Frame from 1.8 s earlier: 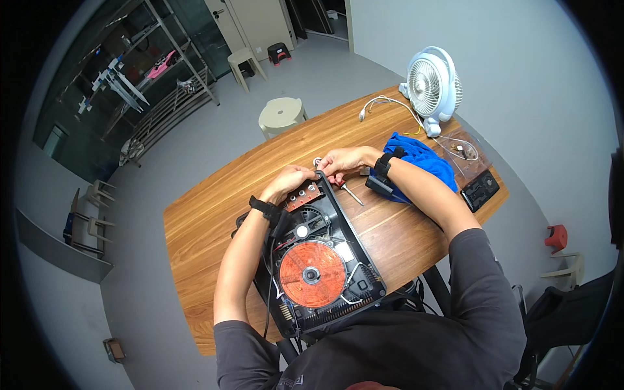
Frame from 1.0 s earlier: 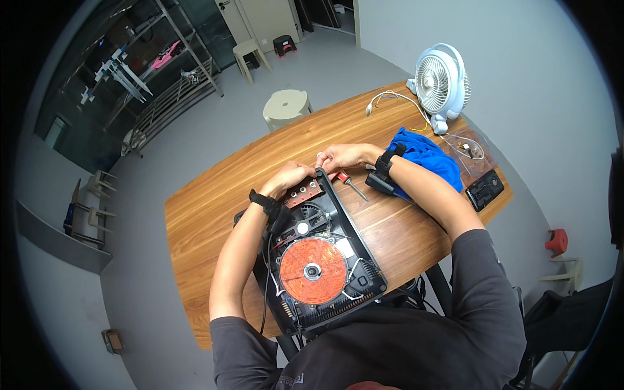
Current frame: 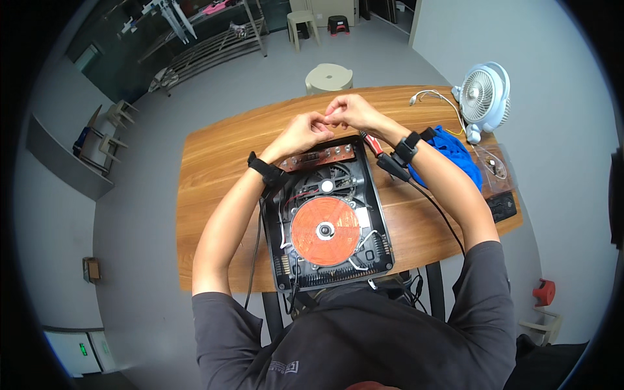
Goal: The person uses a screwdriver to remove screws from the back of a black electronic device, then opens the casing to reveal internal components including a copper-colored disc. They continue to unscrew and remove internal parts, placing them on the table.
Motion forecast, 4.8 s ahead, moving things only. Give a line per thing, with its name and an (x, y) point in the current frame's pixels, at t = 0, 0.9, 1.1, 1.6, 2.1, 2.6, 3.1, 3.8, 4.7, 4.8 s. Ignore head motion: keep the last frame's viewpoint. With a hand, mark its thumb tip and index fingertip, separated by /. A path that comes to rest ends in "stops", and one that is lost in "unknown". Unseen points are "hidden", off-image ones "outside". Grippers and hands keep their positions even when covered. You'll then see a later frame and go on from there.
red-handled screwdriver: (373, 146) (373, 146) (373, 146) (373, 140) (374, 141) (374, 141) (377, 141) (390, 137) (311, 269) (311, 269)
left hand: (330, 134)/(327, 126) (233, 220)/(231, 221) (237, 220)/(233, 221) (266, 190)/(257, 187) (271, 196)/(259, 195) (269, 196)/(260, 194) (267, 193)/(258, 191) (272, 204)/(261, 200) (306, 256)/(304, 243) (306, 257)/(304, 245)
right hand: (326, 119)/(328, 117) (342, 123)/(354, 125) (377, 130)/(391, 132) (366, 142)/(376, 130) (366, 140)/(378, 131) (363, 141)/(376, 129) (363, 139)/(376, 127) (375, 118)/(386, 110) (304, 262)/(300, 229) (305, 263)/(300, 232)

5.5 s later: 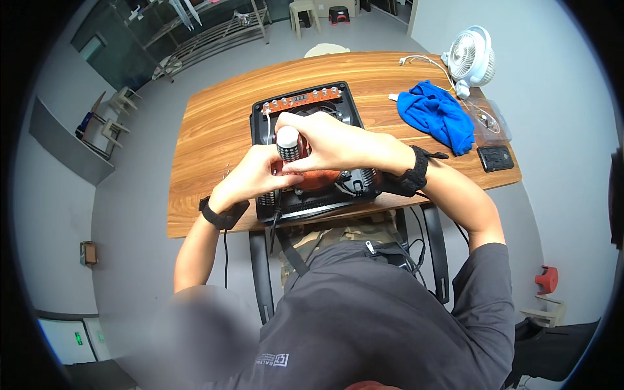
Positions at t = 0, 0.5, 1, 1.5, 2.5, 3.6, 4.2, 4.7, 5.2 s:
red-handled screwdriver: (290, 152) (288, 157) (287, 156) (283, 155) (277, 150) (271, 146) (272, 152) (269, 157) (270, 152)
left hand: (297, 180)/(291, 168) (297, 187)/(292, 173) (299, 186)/(295, 167) (300, 184)/(295, 166) (286, 172)/(286, 153) (293, 172)/(289, 161) (291, 174)/(289, 160) (292, 176)/(291, 165) (293, 177)/(285, 156)
right hand: (287, 170)/(284, 139) (286, 175)/(283, 146) (284, 177)/(281, 146) (271, 164)/(277, 138) (273, 156)/(275, 140) (269, 157)/(271, 137) (266, 156)/(273, 135) (264, 160)/(266, 140) (267, 160)/(273, 138)

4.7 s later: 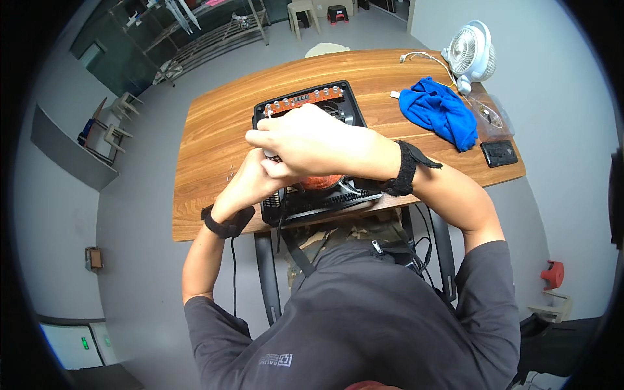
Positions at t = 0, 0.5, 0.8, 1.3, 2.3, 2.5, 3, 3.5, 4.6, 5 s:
red-handled screwdriver: (273, 157) (274, 152) (277, 154) (280, 155) (279, 157) (277, 158) (278, 150) (275, 153) (301, 124) (305, 127)
left hand: (297, 176)/(294, 165) (297, 177)/(288, 156) (295, 181)/(288, 164) (294, 181)/(289, 170) (291, 183)/(284, 170) (296, 185)/(290, 166) (290, 177)/(287, 164) (302, 176)/(293, 159) (301, 192)/(300, 187) (296, 189)/(297, 184)
right hand: (268, 161)/(269, 140) (271, 160)/(277, 138) (270, 160)/(279, 134) (276, 161)/(278, 135) (278, 167)/(282, 143) (275, 167)/(282, 143) (275, 159)/(280, 136) (266, 162)/(276, 137) (288, 129)/(303, 108) (288, 128)/(302, 108)

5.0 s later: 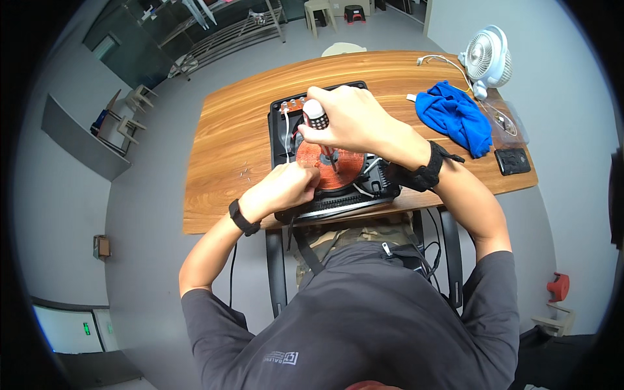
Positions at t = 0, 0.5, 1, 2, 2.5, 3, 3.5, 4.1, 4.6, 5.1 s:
red-handled screwdriver: (321, 127) (323, 125) (327, 126) (367, 104) (363, 90) (356, 93) (357, 92) (356, 94) (354, 89) (353, 88)
left hand: (309, 188)/(311, 184) (249, 171)/(252, 167) (254, 177)/(256, 172) (246, 183)/(243, 179) (254, 153)/(251, 150) (341, 110)/(344, 90) (350, 103)/(347, 98) (353, 107)/(355, 101) (356, 115)/(355, 101) (357, 121)/(356, 111)
right hand: (304, 128)/(318, 108) (306, 128)/(317, 107) (308, 129)/(324, 108) (353, 93)/(371, 87) (348, 83)/(364, 70) (339, 92)/(355, 76) (339, 93)/(355, 76) (344, 96)/(354, 81) (338, 90)/(353, 77) (345, 93)/(354, 75)

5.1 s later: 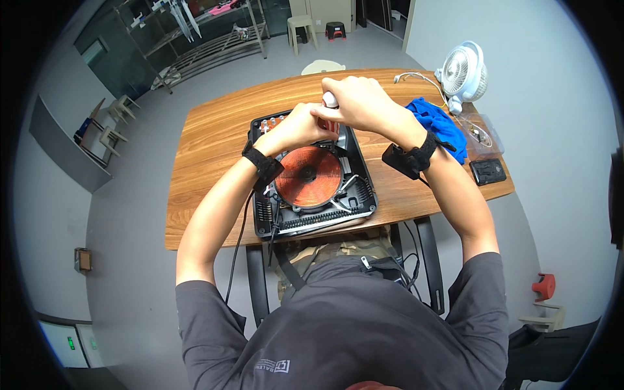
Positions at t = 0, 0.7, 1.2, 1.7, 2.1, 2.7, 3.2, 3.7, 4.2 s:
left hand: (334, 139)/(333, 130) (336, 138)/(331, 125) (332, 134)/(330, 126) (337, 135)/(330, 126) (336, 135)/(331, 123) (341, 137)/(334, 125) (335, 129)/(327, 120) (334, 125)/(327, 117) (335, 130)/(327, 123)
right hand: (323, 113)/(333, 95) (320, 117)/(325, 99) (323, 117)/(327, 92) (313, 115)/(328, 93) (319, 116)/(332, 95) (322, 109)/(326, 91) (317, 115)/(326, 92) (318, 109)/(321, 85) (320, 105)/(322, 83)

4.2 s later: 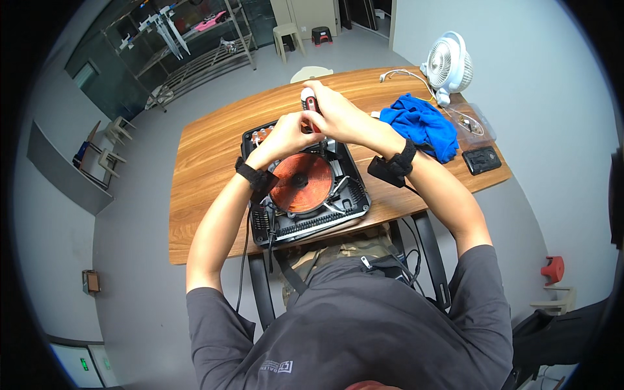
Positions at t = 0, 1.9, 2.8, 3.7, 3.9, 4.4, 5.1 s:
red-handled screwdriver: (311, 109) (336, 132) (330, 135) (329, 133) (329, 132) (340, 117) (336, 160)
left hand: (323, 135)/(315, 128) (327, 156)/(323, 149) (222, 196)/(220, 196) (228, 199)/(226, 199) (227, 198)/(225, 197) (258, 180)/(255, 180) (276, 186)/(268, 184)
right hand: (306, 112)/(306, 90) (322, 136)/(330, 111) (316, 141)/(324, 115) (315, 138)/(324, 112) (313, 137)/(323, 111) (322, 121)/(329, 106) (329, 169)/(335, 155)

